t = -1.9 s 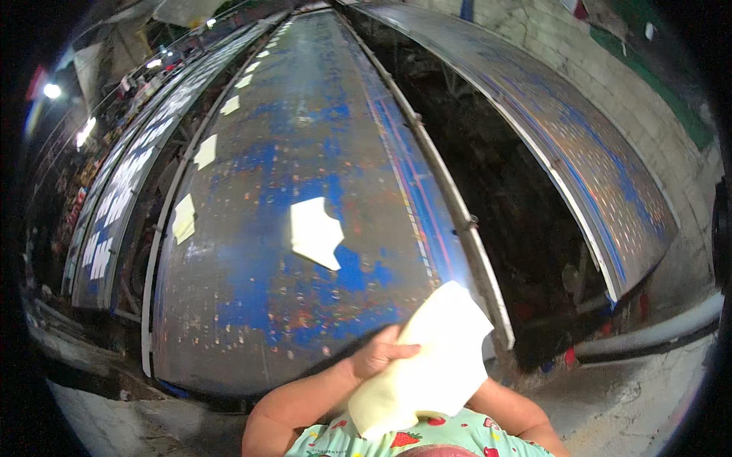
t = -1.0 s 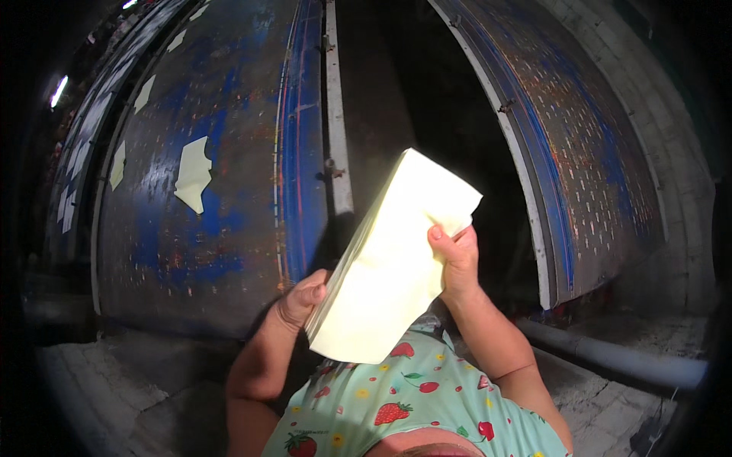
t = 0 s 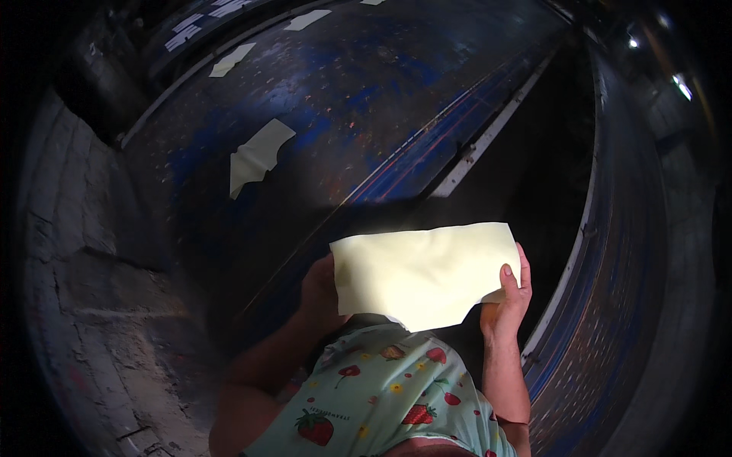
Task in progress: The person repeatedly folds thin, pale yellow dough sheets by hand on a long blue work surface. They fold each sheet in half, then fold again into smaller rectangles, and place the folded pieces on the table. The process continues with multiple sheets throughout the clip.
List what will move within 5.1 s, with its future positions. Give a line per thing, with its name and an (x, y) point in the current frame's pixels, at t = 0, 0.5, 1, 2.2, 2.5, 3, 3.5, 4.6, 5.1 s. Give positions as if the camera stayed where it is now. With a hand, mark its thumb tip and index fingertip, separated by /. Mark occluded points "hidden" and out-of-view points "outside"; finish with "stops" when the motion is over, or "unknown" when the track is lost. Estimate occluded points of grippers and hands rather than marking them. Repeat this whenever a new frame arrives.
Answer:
thick stack of pale yellow sheets: (423, 274) (410, 181) (423, 133) (420, 142) (418, 144) (426, 133) (423, 123) (420, 127) (428, 127)
pale yellow sheet: hidden hidden hidden hidden hidden hidden (389, 165) (285, 208) (285, 208)
left hand: (327, 256)/(362, 254) (350, 212)/(352, 200) (401, 148)/(383, 132) (429, 142)/(422, 135) (430, 141)/(423, 132) (421, 134)/(411, 117) (335, 197)/(335, 192) (389, 156)/(372, 144) (390, 158)/(367, 154)
right hand: (504, 266)/(512, 245) (463, 138)/(455, 122) (454, 107)/(448, 92) (433, 106)/(434, 105) (435, 104)/(437, 103) (454, 107)/(456, 101) (429, 125)/(428, 119) (456, 113)/(453, 102) (443, 119)/(440, 107)

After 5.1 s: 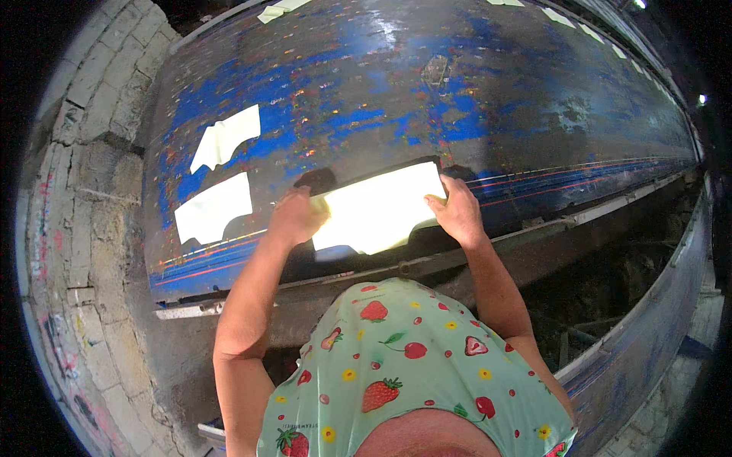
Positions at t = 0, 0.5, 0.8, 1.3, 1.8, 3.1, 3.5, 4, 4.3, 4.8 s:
thin bundle of pale yellow sheets: hidden hidden hidden (370, 184) (336, 222) (451, 224) (435, 219) (434, 210) (431, 209) (435, 215)
left hand: (324, 214)/(310, 194) (372, 232)/(375, 215) (417, 209)/(415, 190) (369, 196)/(369, 177) (335, 223)/(338, 207) (456, 234)/(450, 219) (439, 224)/(437, 212) (445, 209)/(445, 201) (442, 210)/(443, 201) (447, 219)/(448, 211)
right hand: (430, 198)/(444, 178) (454, 207)/(451, 189) (464, 212)/(463, 196) (426, 212)/(424, 193) (359, 249)/(344, 225) (472, 219)/(475, 212) (467, 188)/(455, 179) (457, 207)/(463, 202) (459, 209)/(464, 208) (460, 219)/(466, 218)

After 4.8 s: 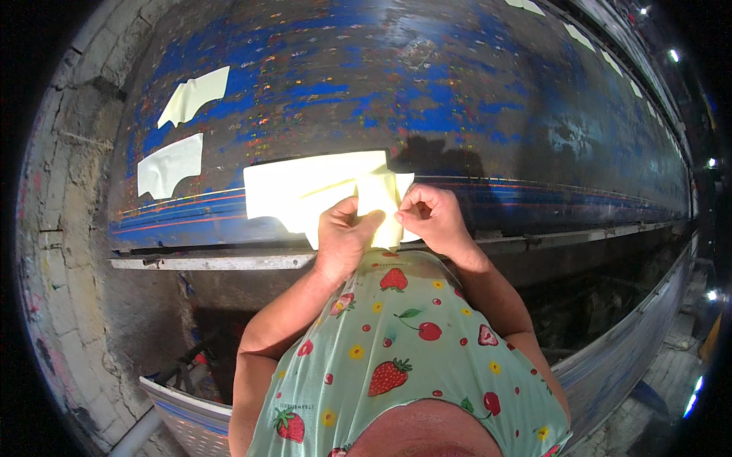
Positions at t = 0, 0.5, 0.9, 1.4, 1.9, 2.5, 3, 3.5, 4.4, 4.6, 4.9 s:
thin bundle of pale yellow sheets: (368, 206) (367, 215) (347, 214) (209, 285) (292, 243) (451, 214) (516, 220) (435, 215) (570, 206) (584, 217) (595, 231)
pale yellow sheet: hidden hidden (401, 195) (471, 110) (338, 121) stops
pale yellow sheet: hidden hidden hidden hidden hidden hidden hidden (514, 187) (544, 181) stops
left hand: (380, 213)/(383, 204) (383, 227)/(384, 212) (328, 224)/(330, 202) (184, 298)/(189, 264) (277, 247)/(281, 219) (453, 229)/(454, 209) (516, 228)/(516, 215) (402, 223)/(403, 183) (573, 217)/(575, 206) (585, 225)/(587, 214) (594, 237)/(595, 229)
right hand: (396, 215)/(403, 215) (394, 226)/(398, 226) (426, 198)/(430, 201) (468, 96)/(469, 75) (328, 170)/(315, 161) (481, 219)/(478, 219) (534, 223)/(532, 225) (552, 179)/(547, 180) (580, 221)/(583, 215) (597, 223)/(600, 207) (598, 242)/(600, 238)

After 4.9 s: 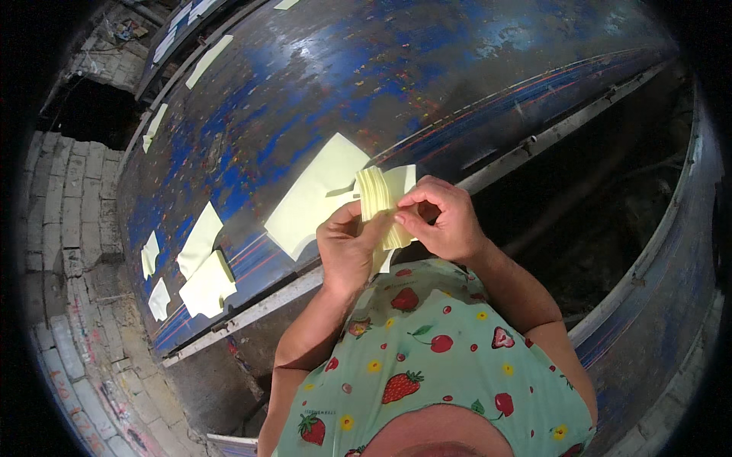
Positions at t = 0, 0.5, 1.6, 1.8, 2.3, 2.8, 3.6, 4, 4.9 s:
thin bundle of pale yellow sheets: (375, 208) (418, 201) (332, 142) (366, 121) (563, 89) (613, 95) (554, 20) (604, 33) (645, 59)
pale yellow sheet: (400, 189) (434, 195) (506, 56) (477, 83) (475, 90) stops
pale yellow sheet: hidden hidden hidden hidden hidden hidden (599, 42) (586, 56) (586, 56)
left hand: (383, 215)/(382, 202) (424, 211)/(418, 197) (303, 152)/(317, 122) (332, 126)/(352, 100) (566, 99)/(557, 88) (613, 99)/(608, 90) (548, 15)/(545, 8) (604, 34)/(600, 29) (647, 58)/(643, 54)
right hand: (400, 216)/(402, 206) (442, 211)/(446, 211) (502, 51)/(495, 44) (462, 93)/(444, 83) (577, 99)/(577, 95) (623, 100)/(621, 101) (617, 38)/(615, 36) (615, 48)/(609, 43) (648, 59)/(645, 58)

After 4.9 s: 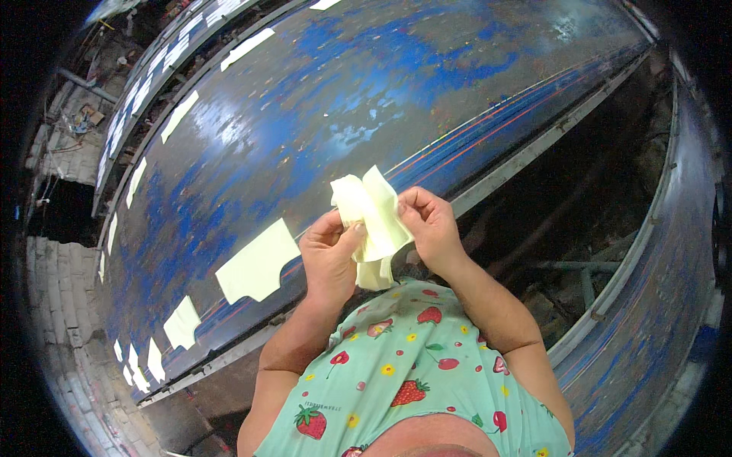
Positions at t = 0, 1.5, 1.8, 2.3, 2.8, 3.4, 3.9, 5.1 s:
thin bundle of pale yellow sheets: (360, 226) (477, 165) (435, 181) (283, 259) (357, 166) (528, 122) (560, 119) (482, 56)
pale yellow sheet: (387, 211) (484, 170) (464, 172) (472, 85) (420, 140) stops
left hand: (360, 227)/(358, 212) (480, 167)/(470, 157) (426, 185)/(417, 165) (261, 277)/(264, 254) (339, 176)/(343, 155) (530, 125)/(523, 117) (562, 120)/(555, 114) (464, 51)/(467, 43)
right hand: (397, 204)/(389, 203) (497, 162)/(498, 162) (493, 150)/(494, 145) (477, 76)/(464, 58) (418, 155)/(404, 151) (541, 120)/(538, 122) (567, 118)/(566, 121) (532, 69)/(526, 67)

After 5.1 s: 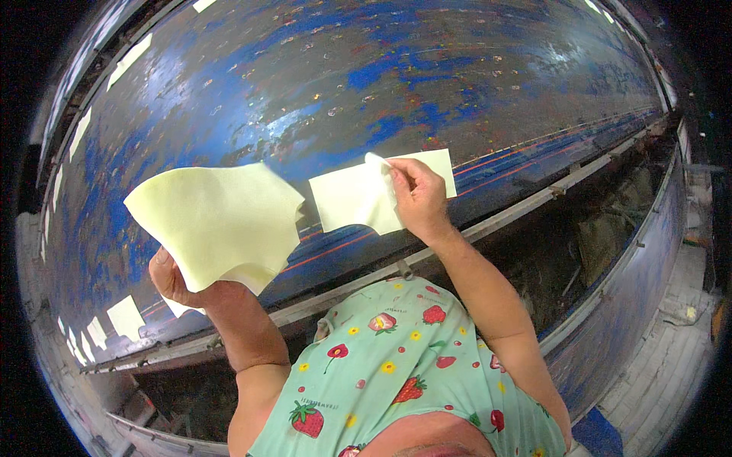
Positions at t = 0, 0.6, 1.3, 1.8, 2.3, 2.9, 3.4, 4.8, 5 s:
thin bundle of pale yellow sheets: (223, 226) (506, 226) (576, 203) (597, 149) (589, 146) (600, 177) (574, 178) (604, 155) (610, 159)
pale yellow sheet: hidden hidden hidden hidden (580, 141) (588, 170) (571, 159) (537, 134) (537, 134)
left hand: (169, 259)/(173, 242) (507, 232)/(502, 216) (579, 204)/(577, 192) (596, 151)/(593, 144) (592, 150)/(587, 143) (603, 182)/(598, 175) (569, 181)/(566, 170) (604, 156)/(600, 148) (614, 161)/(610, 153)
right hand: (390, 176)/(384, 167) (522, 227)/(516, 220) (585, 202)/(582, 201) (605, 154)/(604, 152) (595, 153)/(594, 152) (606, 182)/(605, 180) (599, 156)/(600, 152) (611, 159)/(609, 157) (613, 160)/(610, 158)

